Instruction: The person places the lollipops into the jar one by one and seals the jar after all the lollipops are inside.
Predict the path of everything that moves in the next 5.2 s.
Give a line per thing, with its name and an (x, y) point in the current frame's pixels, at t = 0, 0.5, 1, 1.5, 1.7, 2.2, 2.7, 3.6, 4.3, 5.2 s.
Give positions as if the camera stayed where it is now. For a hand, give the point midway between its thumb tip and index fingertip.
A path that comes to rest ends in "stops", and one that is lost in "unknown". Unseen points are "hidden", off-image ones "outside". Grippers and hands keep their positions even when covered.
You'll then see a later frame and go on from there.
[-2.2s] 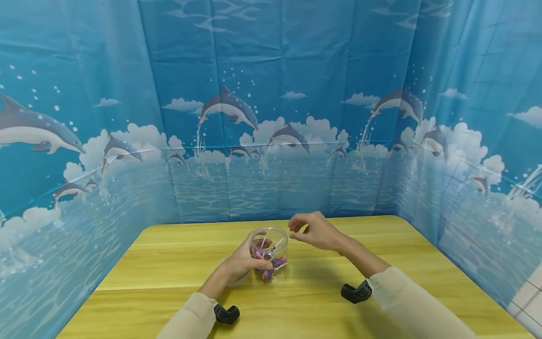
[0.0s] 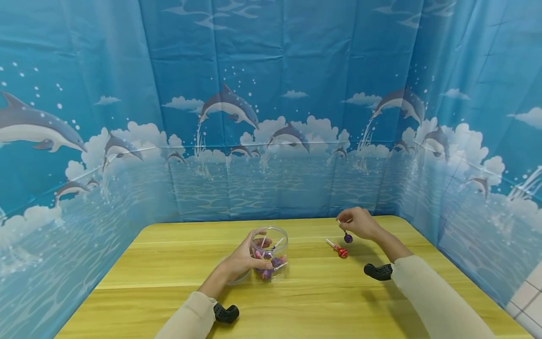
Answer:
purple lollipop: (347, 236) (330, 229) (314, 218) (289, 218) (280, 223) (274, 238) (276, 263) hidden hidden hidden
right hand: (345, 223) (341, 216) (333, 208) (310, 208) (302, 212) (288, 224) (286, 226) (315, 231) (335, 236) (337, 242)

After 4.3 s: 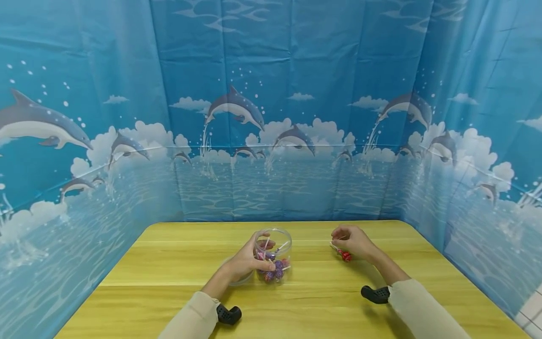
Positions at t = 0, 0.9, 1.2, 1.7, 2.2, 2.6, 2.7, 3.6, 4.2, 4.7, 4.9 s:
red lollipop: (345, 255) (346, 254) (345, 252) (334, 241) (323, 236) (313, 231) (311, 229) (285, 231) (275, 242) (279, 257) (279, 257)
right hand: (339, 239) (341, 245) (344, 240) (344, 232) (339, 231) (332, 227) (331, 225) (305, 226) (291, 233) stops

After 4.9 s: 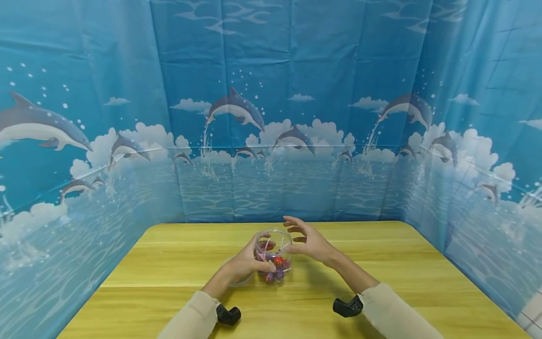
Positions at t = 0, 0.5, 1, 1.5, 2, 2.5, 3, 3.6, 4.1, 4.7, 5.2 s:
clear plastic jar lid: (241, 281) (241, 281) (241, 281) (237, 270) (239, 253) (240, 239) (244, 237) (263, 226) (270, 229) (279, 235) (279, 237)
left hand: (282, 247) (282, 249) (267, 243) (243, 262) (246, 241) (245, 228) (254, 226) (271, 217) (280, 221) (291, 234) (292, 238)
right hand: (291, 232) (284, 243) stops

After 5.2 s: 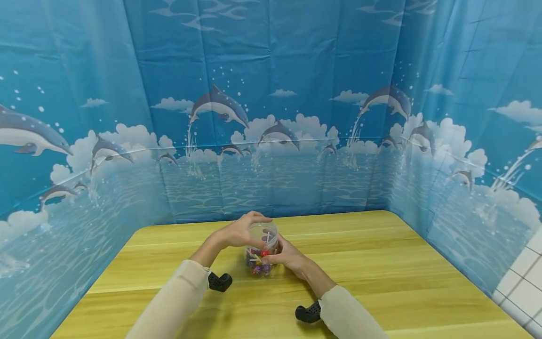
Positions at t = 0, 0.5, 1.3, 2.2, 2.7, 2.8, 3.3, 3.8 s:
left hand: (278, 233) (282, 232) (280, 228) (265, 232) (265, 230) (266, 229) (268, 231) (270, 231)

